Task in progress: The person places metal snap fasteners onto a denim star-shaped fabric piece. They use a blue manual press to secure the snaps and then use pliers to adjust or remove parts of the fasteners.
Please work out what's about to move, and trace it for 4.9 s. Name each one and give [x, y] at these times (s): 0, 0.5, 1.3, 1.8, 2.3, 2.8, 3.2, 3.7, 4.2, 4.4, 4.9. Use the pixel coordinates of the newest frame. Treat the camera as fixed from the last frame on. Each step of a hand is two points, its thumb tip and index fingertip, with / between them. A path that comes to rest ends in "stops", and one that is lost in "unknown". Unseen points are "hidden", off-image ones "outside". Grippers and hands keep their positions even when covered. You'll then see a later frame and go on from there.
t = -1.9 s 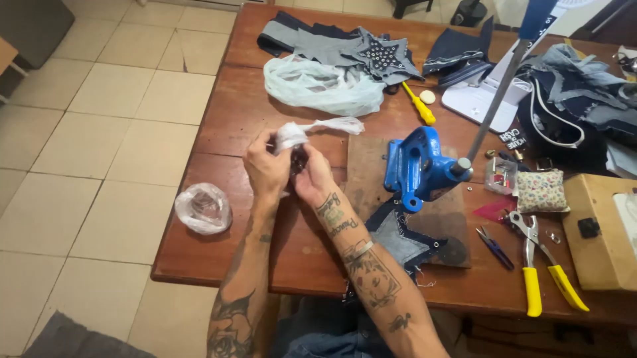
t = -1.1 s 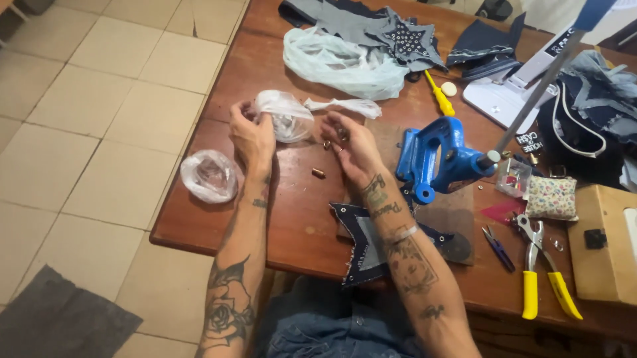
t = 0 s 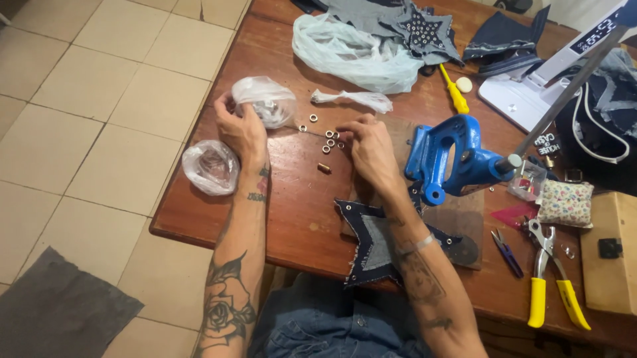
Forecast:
white plastic bag of eyelets: [265, 101] [265, 103] [265, 102] [265, 101] [272, 101] [266, 102] [274, 104] [268, 108] [273, 107] [272, 107] [281, 106]
bunch of metal eyelets: [329, 140] [333, 128] [324, 127] [318, 125] [326, 122] stops
left hand: [244, 103]/[233, 95] [240, 103]/[231, 94] [240, 103]/[233, 94] [244, 103]/[233, 92] [264, 102]/[233, 91] [265, 108]/[245, 99] [269, 111]/[246, 96] [255, 110]/[237, 94] [272, 115]/[244, 97] [275, 118]/[252, 103] [280, 110]/[248, 87]
right hand: [348, 133]/[333, 131] [345, 125]/[335, 117] [325, 124]/[317, 120] [321, 129]/[317, 126] [327, 153]/[321, 145] [283, 119]/[278, 111] [285, 118]/[283, 112] [289, 127]/[285, 121] [288, 126]/[284, 127] [288, 129]/[288, 128] [350, 146]/[350, 149]

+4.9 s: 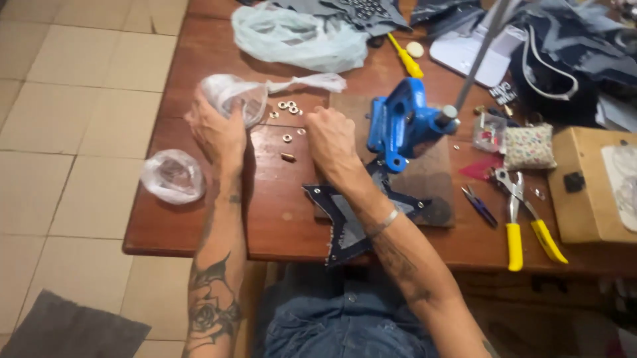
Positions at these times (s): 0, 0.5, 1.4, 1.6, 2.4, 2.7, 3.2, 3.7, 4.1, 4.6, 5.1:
denim star piece: [352, 221] [352, 221] [352, 221] [419, 196] [373, 209] [367, 215] stops
purple thread snips: [479, 206] [479, 206] [479, 206] [474, 193] [476, 207] [477, 209] [479, 207] [480, 210] [485, 210] stops
left hand: [236, 102]/[198, 85] [233, 99]/[162, 80] [359, 191]/[346, 169] [372, 192]/[363, 174] [362, 190]/[357, 165] [329, 179]/[325, 155] [268, 197]/[256, 181] [274, 195]/[267, 180] [268, 181]/[264, 163] [285, 165]/[289, 144] [281, 170]/[286, 160]
right hand: [313, 127]/[314, 130] [367, 196]/[368, 188] [487, 210]/[497, 198] [477, 201]/[483, 197] [465, 203]/[478, 202] [466, 206]/[481, 200] [471, 204]/[482, 200] [471, 205]/[485, 199] [391, 153]/[390, 143] [387, 154]/[409, 151] [389, 158]/[397, 150]

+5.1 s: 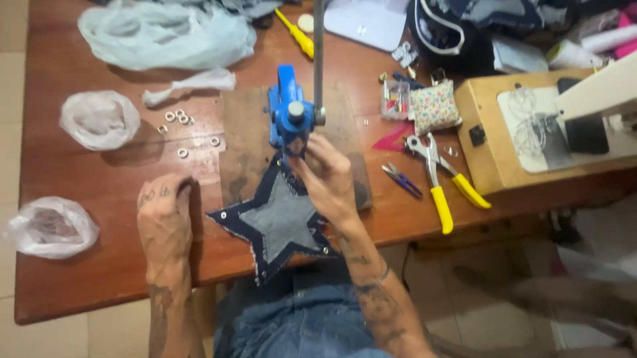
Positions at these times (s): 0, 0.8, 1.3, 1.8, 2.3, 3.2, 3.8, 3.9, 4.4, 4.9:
brass press die: [190, 181] [161, 197] [162, 200] [158, 207] hidden hidden hidden hidden hidden hidden
left hand: [186, 188]/[189, 176] [163, 198]/[160, 188] [165, 203]/[159, 195] [165, 208]/[155, 202] [318, 256]/[327, 228] [207, 197]/[203, 186] [211, 201]/[207, 190] stops
right hand: [281, 157]/[285, 148] [283, 152]/[302, 145] [280, 152]/[299, 145] [301, 156]/[315, 156] [367, 198]/[359, 203] [406, 71]/[414, 68] [296, 160]/[311, 142] [291, 160]/[305, 145] [344, 111]/[345, 97] [371, 58]/[376, 57]

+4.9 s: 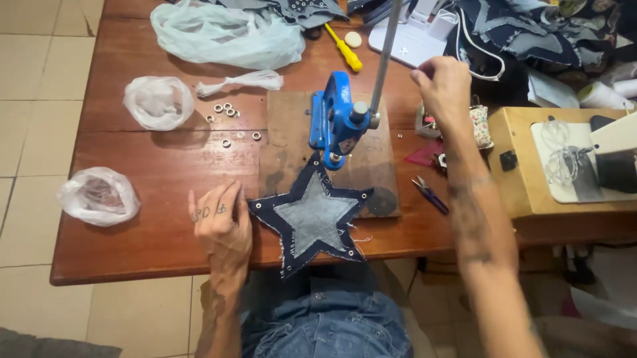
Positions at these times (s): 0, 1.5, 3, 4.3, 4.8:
left hand: [242, 191]/[241, 183] [317, 173]/[329, 148] [323, 170]/[329, 140] [292, 167]/[287, 137] [286, 160]/[294, 133]
right hand: [411, 77]/[415, 76] [319, 158]/[335, 149] [339, 154]/[351, 150] [368, 161]/[374, 143] [338, 165]/[344, 147]

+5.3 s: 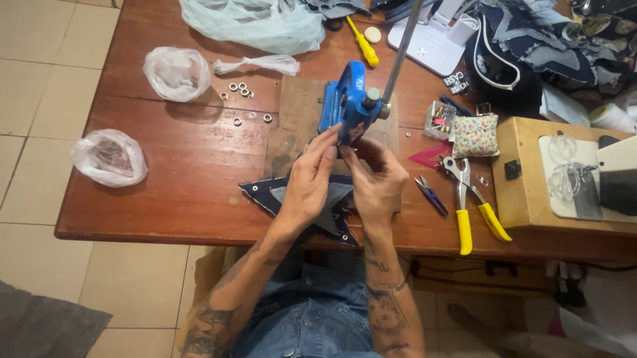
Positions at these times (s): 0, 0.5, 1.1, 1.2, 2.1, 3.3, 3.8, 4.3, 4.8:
right hand: [340, 146]/[354, 136] [346, 148]/[363, 143] [340, 142]/[358, 137] [340, 145]/[368, 142] [343, 142]/[377, 146] [353, 139]/[369, 131] [336, 143]/[352, 134] [340, 142]/[352, 130] [347, 140]/[346, 125]

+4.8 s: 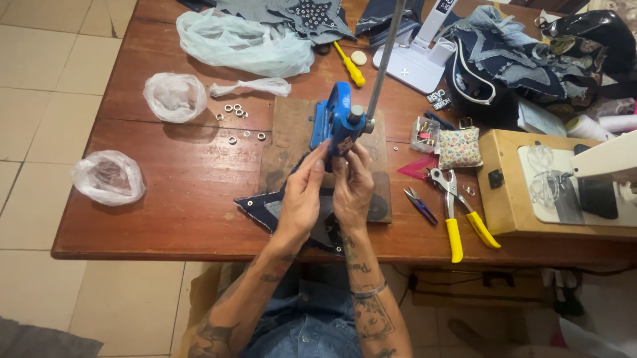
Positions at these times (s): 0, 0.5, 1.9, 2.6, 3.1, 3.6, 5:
left hand: [319, 161]/[330, 142] [318, 163]/[331, 145] [302, 175]/[302, 144] [300, 181]/[303, 151] [297, 178]/[302, 148] [290, 169]/[296, 142] [295, 172]/[299, 145]
right hand: [337, 156]/[336, 143] [333, 159]/[341, 151] [329, 180]/[362, 145] [316, 176]/[363, 138] [315, 179]/[362, 142] [316, 175]/[359, 141] [338, 165]/[360, 136]

